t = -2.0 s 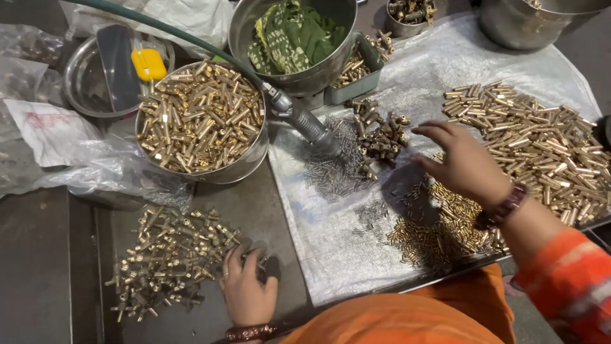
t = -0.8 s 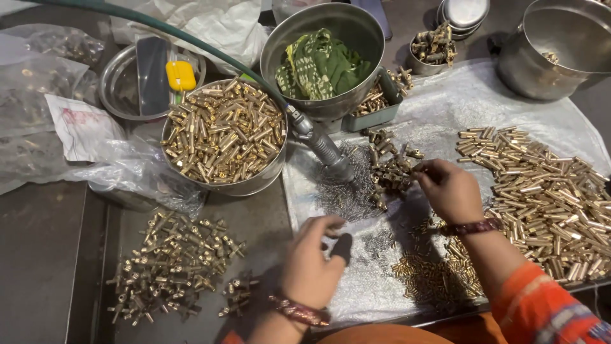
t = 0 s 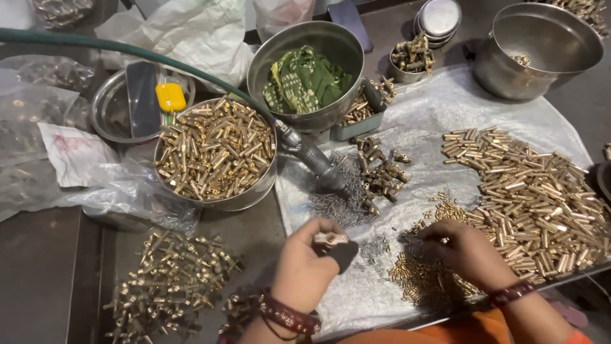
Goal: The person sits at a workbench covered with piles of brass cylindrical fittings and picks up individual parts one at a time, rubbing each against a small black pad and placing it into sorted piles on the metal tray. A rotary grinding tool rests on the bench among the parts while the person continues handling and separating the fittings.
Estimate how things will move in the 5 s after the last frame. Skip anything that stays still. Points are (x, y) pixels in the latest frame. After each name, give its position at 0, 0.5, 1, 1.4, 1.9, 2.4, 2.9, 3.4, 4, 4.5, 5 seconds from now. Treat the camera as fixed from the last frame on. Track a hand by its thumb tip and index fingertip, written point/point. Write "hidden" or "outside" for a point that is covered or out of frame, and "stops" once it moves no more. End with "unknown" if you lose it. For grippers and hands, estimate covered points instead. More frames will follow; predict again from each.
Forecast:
brass valve fitting: (330, 239) (370, 275) (382, 284) (386, 288) (382, 292) (354, 257) (372, 269) (379, 275) (368, 277) (365, 270) (355, 271)
left hand: (354, 249)/(347, 237) (378, 293)/(386, 279) (388, 298)/(394, 284) (383, 306)/(399, 298) (394, 309)/(395, 305) (361, 271)/(374, 257) (379, 285)/(384, 275) (379, 294)/(385, 287) (370, 260)/(380, 277) (361, 252)/(373, 268) (350, 240)/(362, 259)
right hand: (430, 244)/(421, 231) (428, 240)/(426, 235) (401, 284)/(397, 271) (403, 295)/(402, 285) (403, 304)/(400, 293) (443, 248)/(446, 238) (400, 271)/(390, 262) (391, 268)/(381, 258) (412, 222)/(408, 212) (396, 232)/(396, 223) (365, 269)/(363, 256)

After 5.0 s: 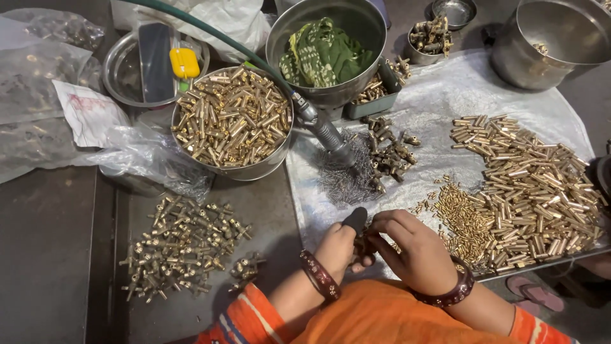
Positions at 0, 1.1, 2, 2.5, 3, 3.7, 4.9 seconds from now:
brass valve fitting: (362, 245) (356, 226) (359, 224) (362, 244) (360, 239) (365, 229) (356, 257)
left hand: (359, 215)/(370, 234) (362, 238)/(372, 228) (354, 237)/(355, 220) (376, 255)/(380, 247) (364, 255)/(379, 239) (374, 238)/(379, 234) (359, 227)/(366, 254)
right hand: (375, 241)/(374, 229) (405, 215)/(401, 202) (378, 238)/(382, 231) (380, 251)/(379, 239) (450, 143)/(449, 135) (421, 166)/(416, 156) (391, 223)/(392, 214)

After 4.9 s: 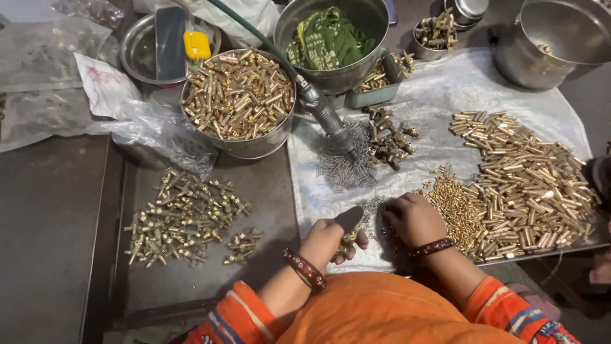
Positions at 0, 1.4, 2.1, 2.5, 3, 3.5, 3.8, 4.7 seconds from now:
brass valve fitting: hidden hidden (411, 140) (411, 140) (408, 159) (354, 227) (351, 222) (313, 227)
left hand: (355, 212)/(360, 239) (350, 224)/(358, 235) (354, 212)/(356, 232) (359, 216)/(361, 231) (348, 215)/(357, 198) (362, 234)/(369, 228) (359, 231)/(362, 224) (309, 239)/(314, 219)
right hand: (387, 214)/(389, 206) (362, 244)/(366, 236) (411, 163)/(412, 143) (417, 145)/(409, 132) (405, 165)/(403, 153) (418, 148)/(412, 142) (421, 150)/(418, 147) (385, 227)/(378, 208)

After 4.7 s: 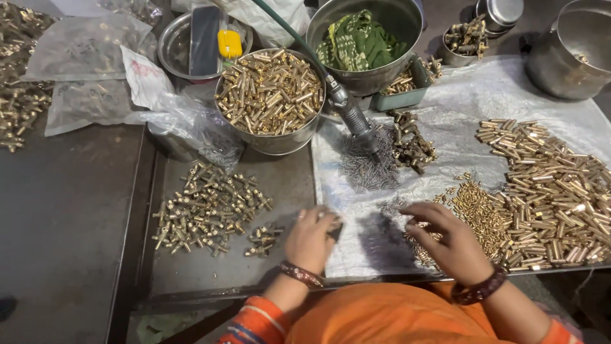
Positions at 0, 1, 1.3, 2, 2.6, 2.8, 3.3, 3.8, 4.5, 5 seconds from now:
brass valve fitting: (333, 226) (337, 193) (370, 223) (395, 230) (392, 254) (379, 268) (358, 227) (384, 229) (417, 243) (398, 241)
brass cylindrical sleeve: hidden hidden hidden (419, 235) (398, 247) hidden hidden hidden hidden hidden
left hand: (329, 238)/(335, 218) (342, 206)/(351, 189) (369, 240)/(387, 228) (390, 244)/(403, 230) (396, 268)/(402, 262) (385, 257)/(386, 268) (362, 206)/(371, 230) (384, 203)/(391, 230) (411, 211)/(417, 228) (400, 219)/(403, 240)
right hand: (407, 230)/(402, 211) (533, 179)/(532, 167) (526, 175)/(522, 169) (418, 239)/(413, 233) (407, 243)/(399, 239) (396, 262)/(389, 248) (438, 206)/(438, 201) (430, 204)/(432, 199) (437, 239)/(439, 229) (438, 155)/(442, 150)

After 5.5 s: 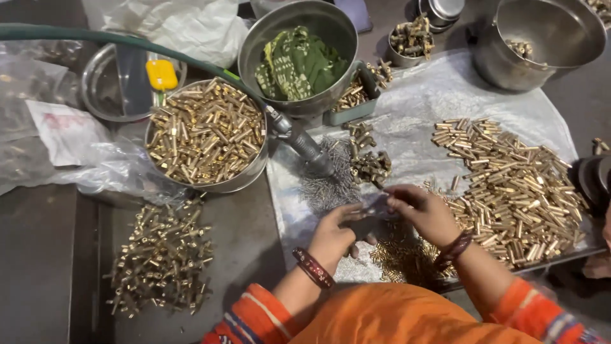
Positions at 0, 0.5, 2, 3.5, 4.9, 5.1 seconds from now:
brass valve fitting: (375, 203) hidden (360, 226) (366, 235) (354, 239) (361, 243)
left hand: (359, 229)/(364, 210) (354, 218)/(361, 218) (361, 235)/(369, 229) (365, 246)/(371, 222) (354, 252)/(368, 239) (360, 253)/(372, 241)
right hand: (393, 203)/(389, 191) (391, 248)/(388, 234) (395, 240)/(389, 223) (385, 241)/(380, 233) (410, 212)/(409, 201) (380, 216)/(372, 208)

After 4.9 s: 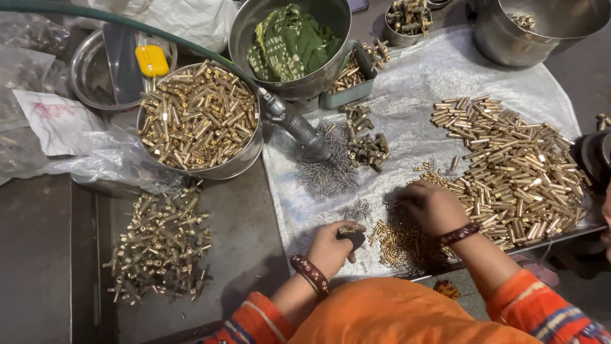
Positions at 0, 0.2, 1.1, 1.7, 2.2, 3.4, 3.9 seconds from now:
brass valve fitting: (349, 230) (357, 235) (350, 233) (350, 232) (353, 224) (355, 229) (361, 237)
left hand: (350, 243)/(364, 230) (356, 244)/(368, 233) (350, 246)/(363, 236) (356, 244)/(365, 230) (364, 237)/(373, 222) (363, 242)/(372, 232) (364, 250)/(373, 245)
right hand: (406, 203)/(404, 192) (376, 208)/(367, 199) (387, 240)/(374, 225) (367, 231)/(364, 218) (394, 198)/(393, 189) (375, 222)/(369, 215) (380, 224)/(373, 212)

